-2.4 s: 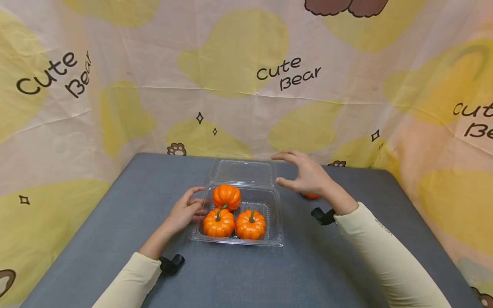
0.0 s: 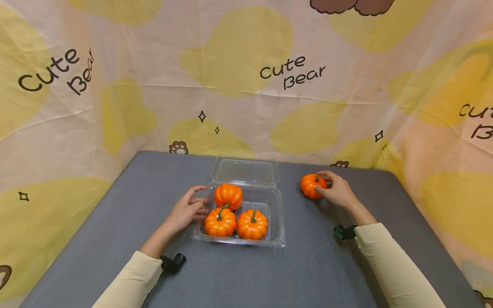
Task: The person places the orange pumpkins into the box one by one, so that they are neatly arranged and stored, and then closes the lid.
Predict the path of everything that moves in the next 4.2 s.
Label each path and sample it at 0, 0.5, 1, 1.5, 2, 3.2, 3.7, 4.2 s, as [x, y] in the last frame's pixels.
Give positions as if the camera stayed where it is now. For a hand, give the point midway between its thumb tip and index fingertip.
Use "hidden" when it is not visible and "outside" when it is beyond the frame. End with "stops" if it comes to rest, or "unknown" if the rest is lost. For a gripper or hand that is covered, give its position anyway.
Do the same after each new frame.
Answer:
small orange pumpkin: [313, 187] [311, 186] [311, 186] [306, 184] [297, 183] [271, 189] [267, 193] [263, 197]
right hand: [314, 181] [313, 181] [311, 182] [306, 181] [297, 180] [270, 189] [265, 193] [261, 198]

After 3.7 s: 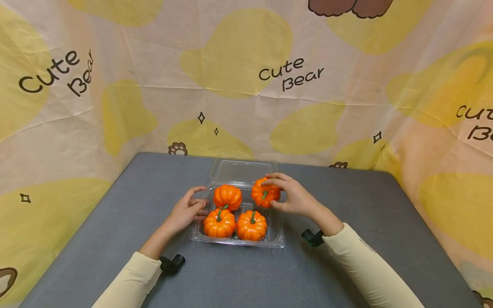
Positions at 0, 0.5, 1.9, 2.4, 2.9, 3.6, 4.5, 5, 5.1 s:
right hand: [264, 194] [260, 199] [258, 201] [260, 198] [268, 182] [275, 176] stops

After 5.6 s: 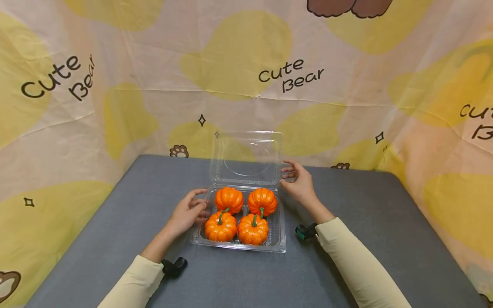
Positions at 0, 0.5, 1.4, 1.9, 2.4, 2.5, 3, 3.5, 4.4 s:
clear plastic box's hinged lid: [246, 157] [249, 157] [246, 172] [241, 198] [240, 213] stops
left hand: [203, 198] [203, 198] [198, 195] [191, 202] [193, 213] [194, 215] [195, 224] stops
right hand: [280, 171] [281, 171] [287, 186] [282, 206] [281, 224] [282, 230] [280, 242] stops

